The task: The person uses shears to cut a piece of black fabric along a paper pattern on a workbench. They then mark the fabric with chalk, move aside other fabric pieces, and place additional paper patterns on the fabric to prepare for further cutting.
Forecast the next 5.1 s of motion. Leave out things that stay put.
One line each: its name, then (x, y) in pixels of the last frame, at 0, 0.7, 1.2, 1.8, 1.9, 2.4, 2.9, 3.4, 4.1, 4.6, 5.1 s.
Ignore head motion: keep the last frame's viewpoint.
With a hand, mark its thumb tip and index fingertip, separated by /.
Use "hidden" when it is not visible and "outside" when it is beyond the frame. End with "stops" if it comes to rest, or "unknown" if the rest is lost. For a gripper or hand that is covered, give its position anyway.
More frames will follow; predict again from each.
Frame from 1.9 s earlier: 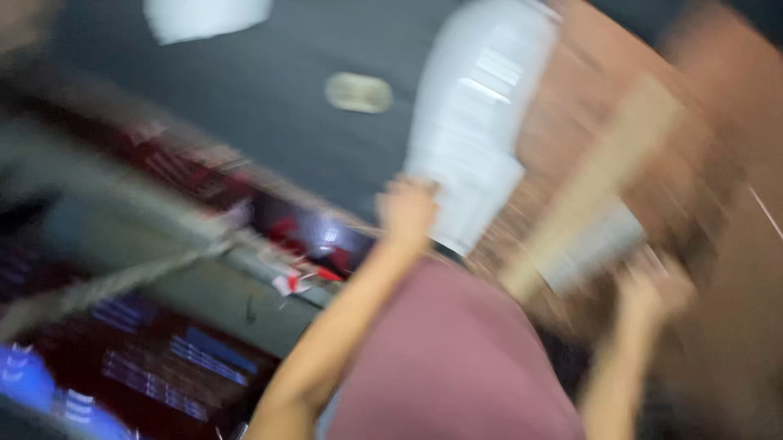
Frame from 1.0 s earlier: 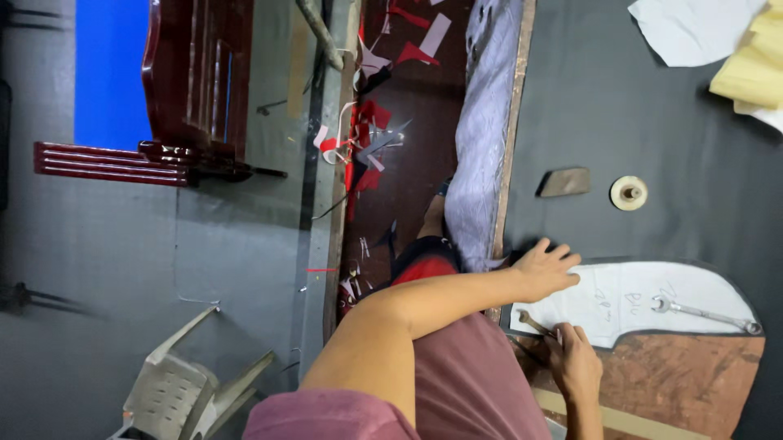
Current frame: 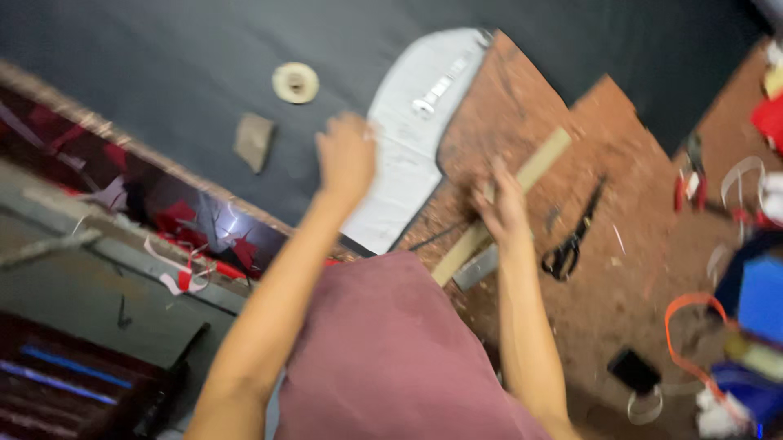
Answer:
large labeled white paper pattern: (410, 137) (410, 137) (384, 124) (239, 61) stops
long silver wrench: (449, 78) (480, 60) (462, 139) (462, 139) (462, 139) (462, 139) (462, 139) (462, 139) hidden hidden hidden
small rusty wrench: (487, 193) (473, 193) (463, 193) stops
gray stone block: (253, 142) (230, 85) (195, 137) stops
white chalk stick: hidden hidden hidden (385, 282) (379, 292) (339, 281) (354, 245) (341, 231) (357, 228) (348, 247) (352, 251)
cut black fabric panel: (373, 251) (373, 251) (373, 251) (373, 251) (373, 251) (373, 251) (373, 251) (373, 251) (373, 251) (373, 251) (362, 173)
left hand: (368, 131)/(363, 130) (250, 62)/(251, 40) (369, 119)/(377, 112) (301, 162)/(291, 115) (331, 238)/(352, 192) (314, 244)/(336, 198) (306, 235)/(343, 190) (307, 234)/(352, 200) (314, 235)/(359, 201) (309, 236)/(354, 201) (316, 232)/(364, 185)
right hand: (496, 158)/(484, 166) (456, 58)/(461, 51) (445, 195)/(447, 184) (377, 285)/(376, 273) (375, 274)/(369, 269) (332, 286)/(323, 271) (346, 247)/(346, 237) (342, 238)/(344, 226) (358, 232)/(359, 237) (352, 249)/(353, 249) (353, 259)/(353, 255)

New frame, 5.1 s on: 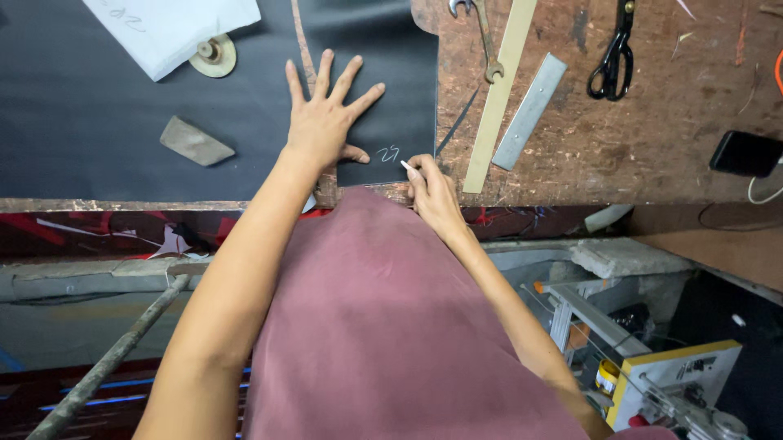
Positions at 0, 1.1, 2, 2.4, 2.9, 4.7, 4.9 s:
white chalk stick: (406, 166) (404, 162) (398, 173) (403, 165) (403, 159) (357, 118) (346, 118)
cut black fabric panel: (373, 73) outside stops
left hand: (362, 166)/(383, 87) (375, 179)/(415, 111) stops
right hand: (412, 173)/(409, 170) (407, 167)/(407, 161) (402, 177)/(402, 174) (405, 169)/(406, 165) (403, 168)/(404, 166) (360, 120)/(357, 116) (356, 112)/(347, 114)

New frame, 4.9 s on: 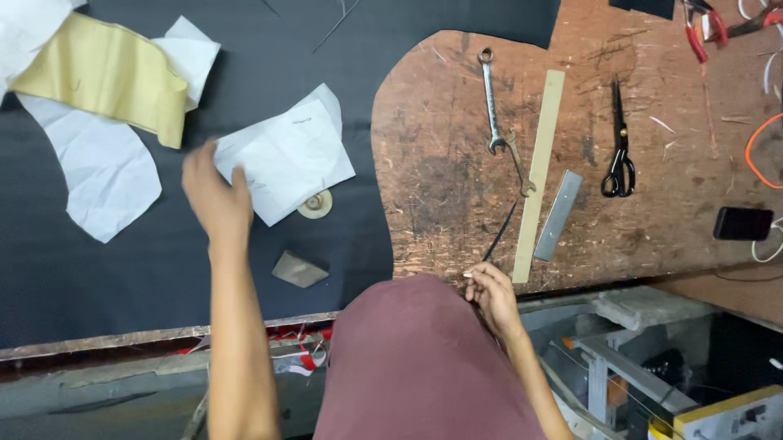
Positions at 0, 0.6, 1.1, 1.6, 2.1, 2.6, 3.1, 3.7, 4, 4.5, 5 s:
large labeled white paper pattern: (288, 153) (288, 153) (302, 163) (342, 218) (359, 292) (128, 399) outside outside outside outside hidden
white chalk stick: (470, 275) (392, 286) (420, 301) hidden hidden hidden hidden hidden hidden hidden hidden
left hand: (248, 165)/(214, 136) (236, 196)/(198, 167) (238, 182)/(219, 177) (300, 302)/(284, 291) outside/(260, 393) outside outside outside outside outside unknown
right hand: (478, 271)/(470, 272) (395, 292)/(381, 292) (428, 301)/(414, 301) (409, 265)/(397, 208) (303, 320)/(294, 295) (84, 431)/(92, 404) outside outside outside outside outside

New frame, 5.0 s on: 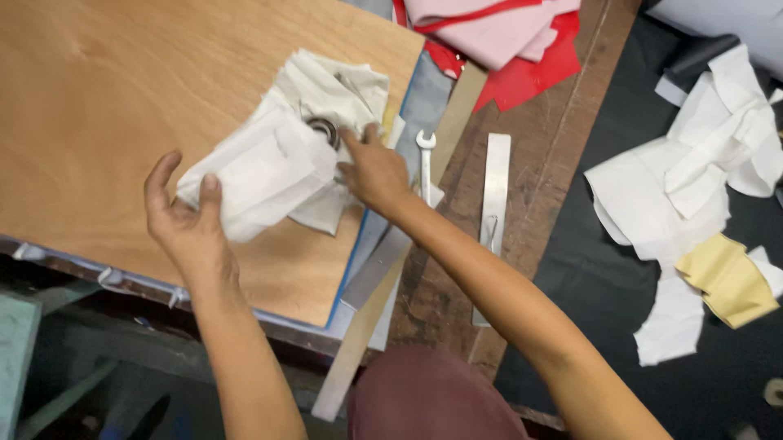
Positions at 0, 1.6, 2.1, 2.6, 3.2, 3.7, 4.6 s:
large labeled white paper pattern: (261, 175) (311, 136) hidden hidden hidden hidden hidden
left hand: (220, 180)/(177, 156) (309, 206)/(300, 194) (622, 305)/(628, 282) (735, 383)/(734, 365) outside outside outside
right hand: (350, 169)/(346, 130) (438, 289)/(442, 276) unknown

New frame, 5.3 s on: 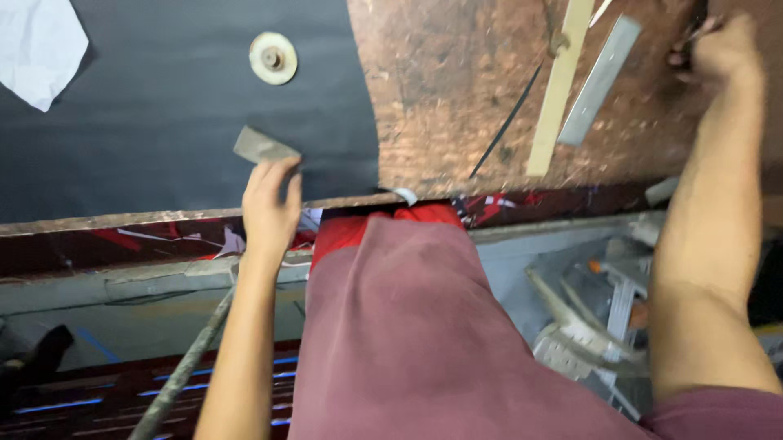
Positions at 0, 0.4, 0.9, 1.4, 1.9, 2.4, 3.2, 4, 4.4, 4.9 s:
black tailor's shears: (695, 37) (503, 222) (444, 212) (430, 179) (415, 174) (378, 174) (279, 187) (200, 196) (173, 203) (135, 212)
thin black fabric edge strip: (401, 194) (361, 207) (362, 200) (389, 187) (390, 189) (359, 188) (325, 193) (319, 196) (321, 202) (318, 204)
left hand: (297, 177)/(297, 160) (341, 232)/(362, 206) (365, 221)/(361, 207) (400, 196)/(397, 199) (407, 196)/(403, 202) (410, 207)/(405, 215) (411, 223)/(411, 223) (415, 228)/(417, 226) (412, 232)/(414, 230) (408, 234)/(411, 229)
right hand: (684, 26)/(699, 20) (526, 223)/(516, 224) (500, 238)/(486, 220) (490, 189)/(472, 174) (473, 182)/(459, 166) (434, 179)/(422, 167) (334, 188)/(330, 182) (258, 193)/(258, 189) (230, 196)/(237, 195) (192, 205)/(210, 203)

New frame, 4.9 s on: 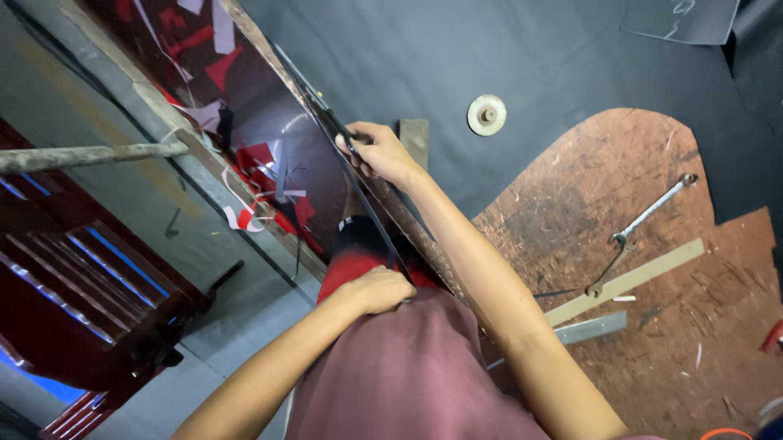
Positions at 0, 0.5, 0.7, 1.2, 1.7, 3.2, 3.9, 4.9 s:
gray stone block: (414, 141) (414, 141) (414, 141) (414, 141) (388, 105) outside stops
black tailor's shears: (324, 110) (333, 132) (397, 167) (560, 243) (553, 233) (542, 237) stops
thin black fabric edge strip: (376, 220) (411, 270) (321, 235) (230, 176) hidden hidden hidden hidden
narrow curved white paper pattern: hidden hidden hidden outside outside outside outside (464, 79)
small white paper pattern: hidden hidden hidden hidden outside outside (466, 3) (493, 232)
left hand: (397, 301)/(400, 299) (391, 289)/(391, 283) (300, 246)/(298, 245) (296, 200)/(287, 176) (391, 134)/(404, 96) outside outside (433, 120)/(466, 103)
right hand: (332, 135)/(333, 143) (337, 148)/(339, 156) (423, 204)/(412, 197) (542, 272)/(557, 263) (514, 242)/(545, 239) (532, 16)/outside (477, 11)/outside (483, 271)/(538, 285)

